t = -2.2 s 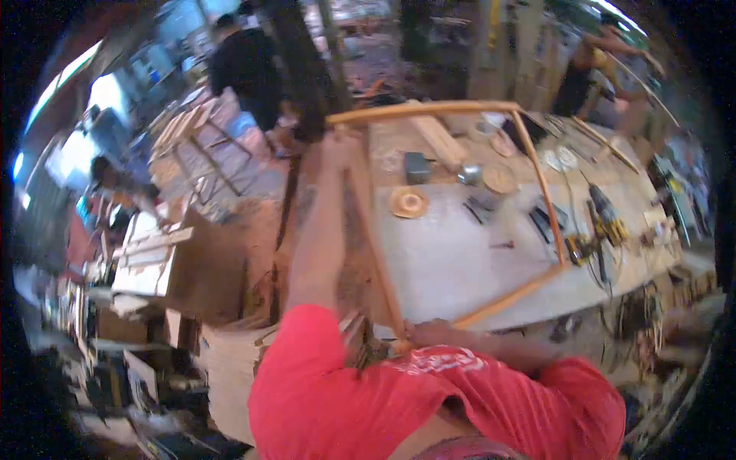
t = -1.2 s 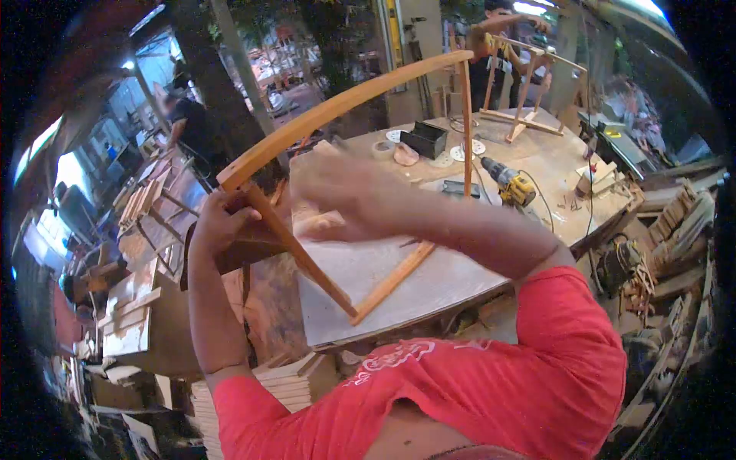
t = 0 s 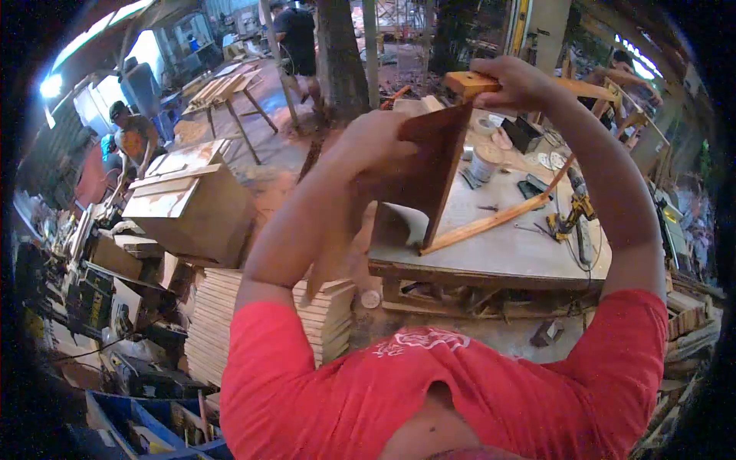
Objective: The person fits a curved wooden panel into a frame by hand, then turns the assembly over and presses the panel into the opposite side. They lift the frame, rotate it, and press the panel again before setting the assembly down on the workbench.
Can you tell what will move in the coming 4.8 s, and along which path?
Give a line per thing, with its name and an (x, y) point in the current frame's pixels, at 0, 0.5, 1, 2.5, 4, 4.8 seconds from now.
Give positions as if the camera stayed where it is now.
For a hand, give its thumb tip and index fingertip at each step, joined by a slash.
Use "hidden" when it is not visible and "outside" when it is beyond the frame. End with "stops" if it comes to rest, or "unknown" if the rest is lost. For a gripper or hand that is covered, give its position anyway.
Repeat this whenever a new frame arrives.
wooden frame with curved rails: (512, 155) (509, 154) (505, 159) (374, 39) (479, 156) (479, 168)
curved brown panel: (408, 172) (411, 188) (415, 250) (412, 278) (565, 241) (563, 232)
left hand: (418, 144)/(416, 127) (416, 174)/(395, 179) (474, 206)/(443, 213) (374, 169)/(406, 163) (589, 139)/(575, 140) (576, 134)/(570, 134)
right hand: (475, 103)/(475, 75) (466, 97)/(475, 74) (476, 101)/(477, 76) (411, 88)/outside (577, 260)/(584, 254) (595, 221)/(596, 221)

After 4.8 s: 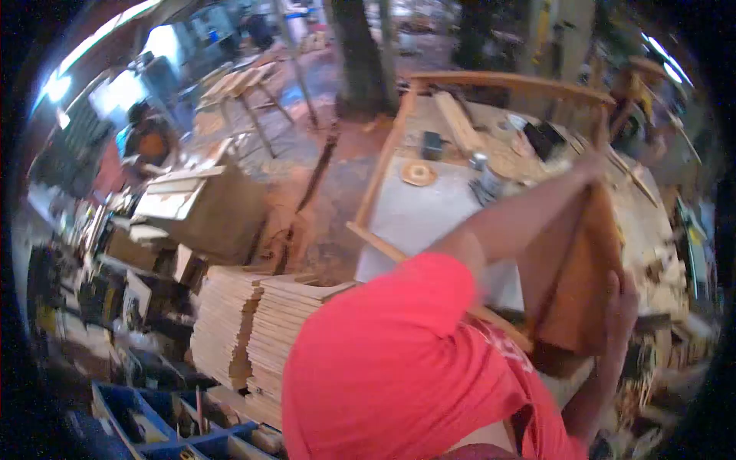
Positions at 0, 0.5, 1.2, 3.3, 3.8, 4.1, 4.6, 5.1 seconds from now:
wooden frame with curved rails: (483, 190) (513, 196) (477, 185) (503, 167) (500, 135) (494, 136) (492, 147) (546, 165)
curved brown panel: (575, 276) (589, 279) (569, 259) (574, 243) (586, 247) (587, 241) (587, 237) (612, 241)
left hand: (604, 153)/(598, 151) (589, 172)/(602, 192) (593, 183)/(585, 193) (612, 162)/(605, 168) (624, 171)/(622, 160) (611, 193)/(610, 180) (655, 108)/(647, 103) (649, 156)/(653, 141)
right hand: (613, 275)/(615, 272) (618, 273)/(623, 279) (603, 277)/(602, 280) (602, 95)/(608, 75) (627, 102)/(635, 86) (631, 116)/(640, 98) (627, 140)/(631, 115) (638, 161)/(630, 159)

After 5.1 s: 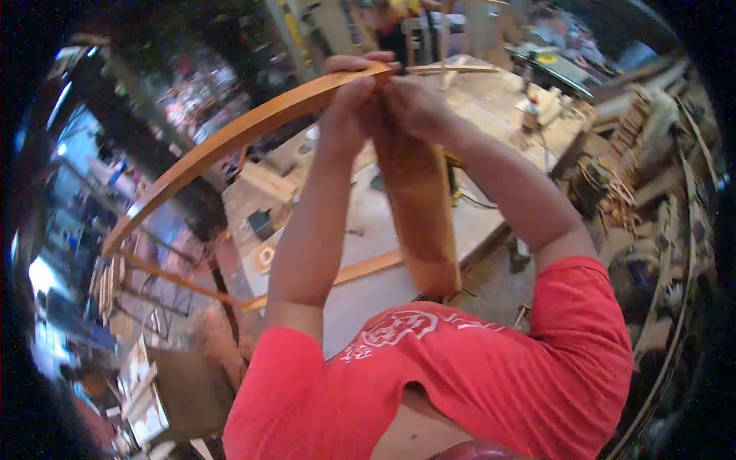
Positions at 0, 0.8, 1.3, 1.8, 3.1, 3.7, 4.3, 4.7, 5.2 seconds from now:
wooden frame with curved rails: (282, 213) (291, 212) (294, 201) (275, 178) (237, 232) (237, 233) (238, 228) stops
curved brown panel: (416, 195) (432, 202) (432, 199) (414, 189) (393, 238) stops
left hand: (365, 85)/(362, 63) (354, 83)/(356, 63) (360, 84)/(352, 62) (363, 83)/(355, 63) (375, 91)/(347, 77) (370, 91)/(344, 76) (373, 89)/(351, 73) (377, 86)/(359, 72) (369, 85)/(351, 69)
right hand: (383, 89)/(378, 95) (369, 102)/(374, 97) (386, 182)/(406, 116) (387, 187)/(401, 137) (396, 175)/(409, 145) (398, 172)/(411, 144) (397, 173)/(407, 143) (395, 174)/(401, 145) (395, 176)/(402, 148)

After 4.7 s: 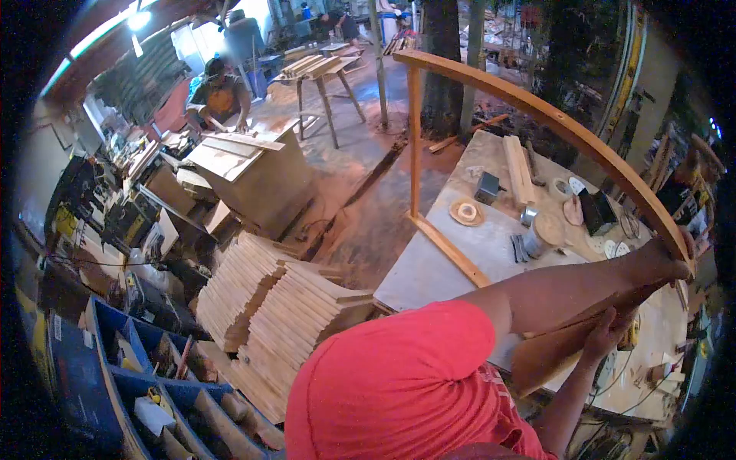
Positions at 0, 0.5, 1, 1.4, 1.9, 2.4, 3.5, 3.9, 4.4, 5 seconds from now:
wooden frame with curved rails: (535, 201) (543, 204) (556, 212) (616, 249) (534, 207) (525, 213) (435, 163) (445, 167) (433, 159) (442, 166)
curved brown panel: (569, 342) (574, 339) (585, 340) (618, 345) (574, 341) (586, 342) hidden hidden hidden hidden
left hand: (683, 280)/(687, 257) (685, 277)/(688, 253) (684, 274)/(688, 250) (683, 269)/(689, 249) (685, 279)/(686, 258) (647, 291)/(660, 252) (291, 91)/(285, 89) (353, 76)/(343, 65) (324, 73)/(313, 79) (323, 70)/(319, 81)
right hand: (614, 309)/(634, 299) (613, 309)/(632, 301) (610, 308)/(632, 296) (614, 318)/(639, 298) (611, 305)/(630, 296) (690, 226)/(702, 197) (472, 87)/(485, 68) (500, 95)/(507, 68) (487, 93)/(495, 68) (499, 97)/(509, 72)

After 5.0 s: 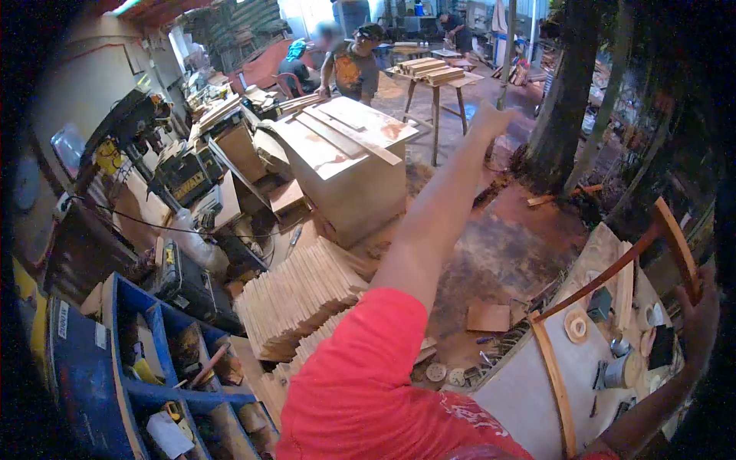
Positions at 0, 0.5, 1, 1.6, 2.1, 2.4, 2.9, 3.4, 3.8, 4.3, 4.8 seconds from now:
wooden frame with curved rails: (612, 322) (611, 325) (617, 327) (615, 326) (618, 322) (621, 323) (625, 318) (621, 321) (623, 325) (620, 327) (627, 331)
left hand: (517, 116)/(500, 122) (526, 118)/(508, 119) (515, 104)/(508, 108) (521, 93)/(520, 99) (685, 266)/(685, 238) (691, 272)/(680, 241) (692, 274)/(675, 248) (691, 271)/(677, 242) (692, 272)/(677, 245) (692, 274)/(675, 247) (688, 279)/(674, 247)

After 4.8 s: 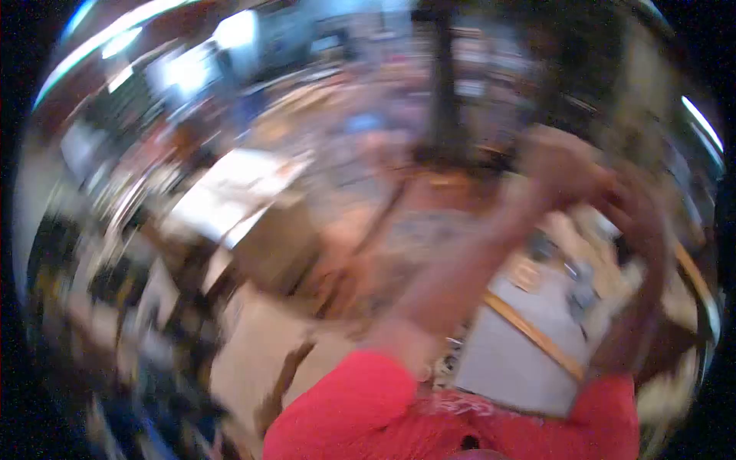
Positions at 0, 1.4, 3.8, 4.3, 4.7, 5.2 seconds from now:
wooden frame with curved rails: (563, 264) (652, 331) hidden hidden hidden hidden
curved brown panel: (661, 345) (640, 360) hidden hidden hidden hidden
left hand: (608, 188)/(581, 167) (712, 267)/(704, 249) unknown

